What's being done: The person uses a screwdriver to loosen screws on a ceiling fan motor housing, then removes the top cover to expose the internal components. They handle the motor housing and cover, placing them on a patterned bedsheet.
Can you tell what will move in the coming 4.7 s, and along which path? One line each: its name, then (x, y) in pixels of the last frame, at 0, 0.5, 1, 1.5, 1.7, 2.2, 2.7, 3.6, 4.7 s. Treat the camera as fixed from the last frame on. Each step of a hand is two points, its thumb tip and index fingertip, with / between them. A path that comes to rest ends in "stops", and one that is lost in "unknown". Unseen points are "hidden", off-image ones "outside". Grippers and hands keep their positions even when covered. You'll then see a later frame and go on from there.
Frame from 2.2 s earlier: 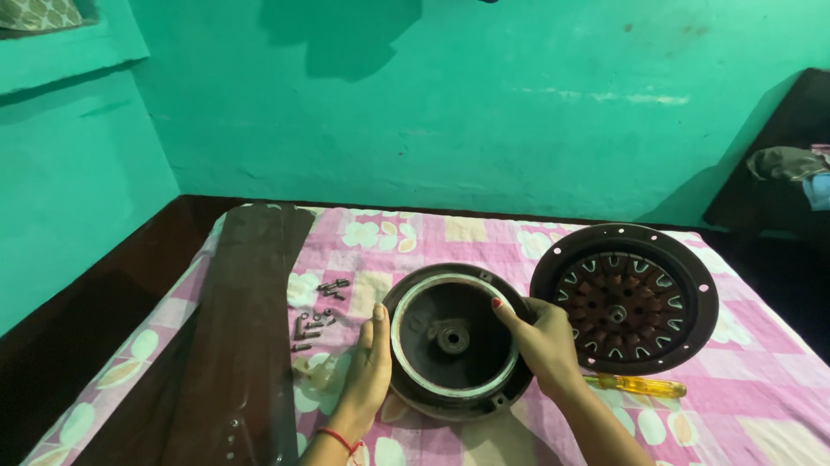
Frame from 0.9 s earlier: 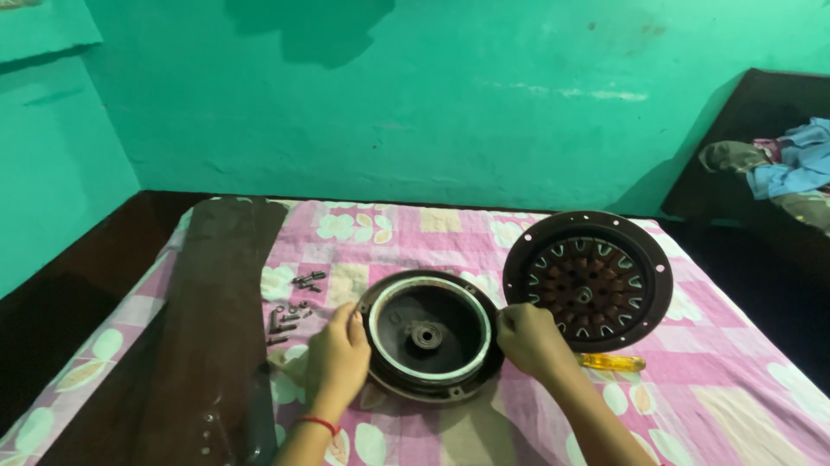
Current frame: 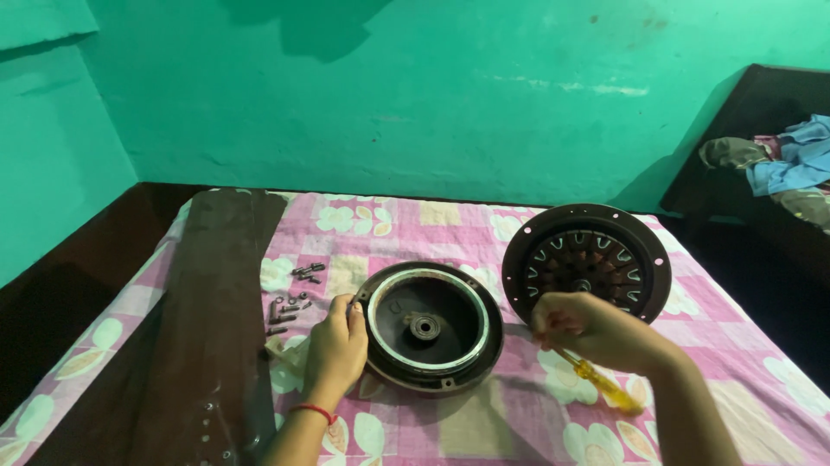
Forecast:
yellow-handled screwdriver: (590, 374) (515, 318) (551, 363) (574, 407) stops
left hand: (357, 306)/(355, 299) (352, 310)/(354, 294) (359, 307)/(360, 302) (359, 305)/(358, 306) (356, 307)/(358, 314) (359, 304)/(359, 309) (313, 298)/(305, 288) (192, 340)/(168, 334) (415, 322)/(383, 284)
right hand: (541, 339)/(540, 337) (524, 277)/(524, 264) (500, 318)/(493, 317) (517, 344)/(506, 361) (496, 302)/(481, 328) (497, 311)/(484, 330) (457, 305)/(466, 298) (462, 323)/(463, 288) (644, 330)/(631, 333)

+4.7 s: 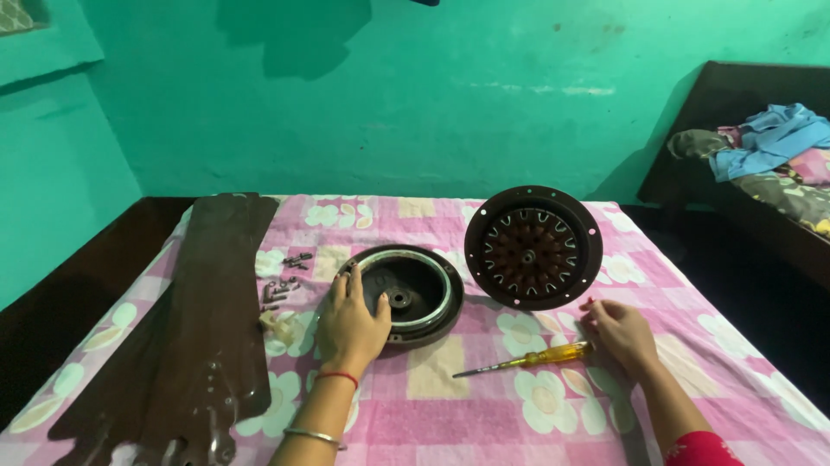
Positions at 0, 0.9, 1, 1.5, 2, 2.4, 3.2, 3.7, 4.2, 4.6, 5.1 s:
round fan motor housing with silver ring: (401, 295) (401, 295) (401, 295) (401, 295) (401, 295) (401, 295) (401, 295) (393, 297) (390, 304) (389, 319) (385, 314)
fan motor cover with stator and rod: (532, 247) (531, 248) (531, 245) (530, 248) (537, 246) (536, 246) (517, 267) (476, 279) (447, 278) (393, 279) (391, 285)
left hand: (383, 298)/(353, 266) (458, 273)/(440, 244) (476, 269)/(457, 238) (491, 247)/(468, 217) (563, 210)/(531, 157) (582, 218)/(559, 179) (536, 227)/(519, 211) (351, 267)/(326, 253) (322, 290)/(331, 275) (313, 288)/(331, 273) (300, 283)/(331, 272)
right hand: (593, 301)/(584, 305) (589, 254)/(557, 247) (588, 253)/(556, 243) (587, 246)/(558, 240) (584, 247)/(552, 235) (588, 249)/(558, 240) (541, 235)/(512, 240) (527, 210)/(509, 239) (488, 206)/(478, 255) (409, 198)/(411, 243) (392, 207)/(400, 249)

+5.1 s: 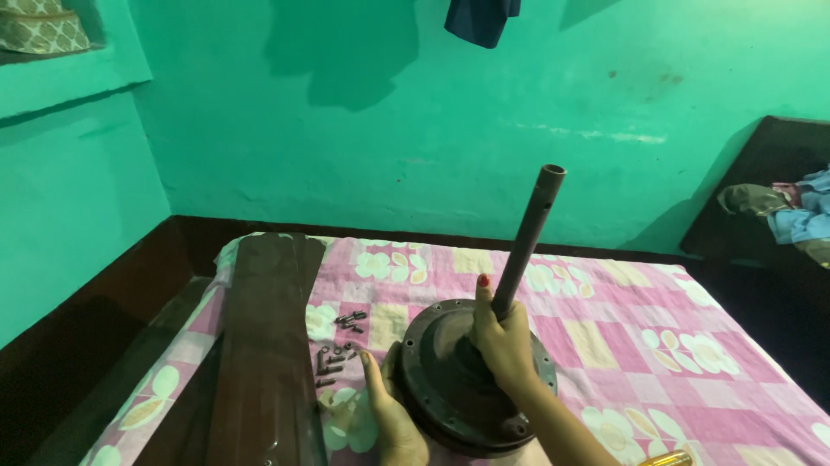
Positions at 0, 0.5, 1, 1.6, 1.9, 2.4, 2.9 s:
round fan motor housing with silver ring: (458, 397) (465, 398) (465, 397) (466, 399) (472, 401) stops
yellow-handled screwdriver: (661, 461) (661, 461) (661, 461) (661, 461) (661, 461) (661, 461) outside
left hand: (370, 359)/(397, 342) (367, 359)/(405, 340) (372, 359)/(406, 340) (373, 360)/(408, 339) (406, 352)/(409, 341) stops
right hand: (483, 283)/(489, 331) (494, 276)/(493, 323) (490, 281)/(490, 332) (485, 287)/(486, 336) (475, 300)/(482, 331) (524, 349)/(540, 324) outside

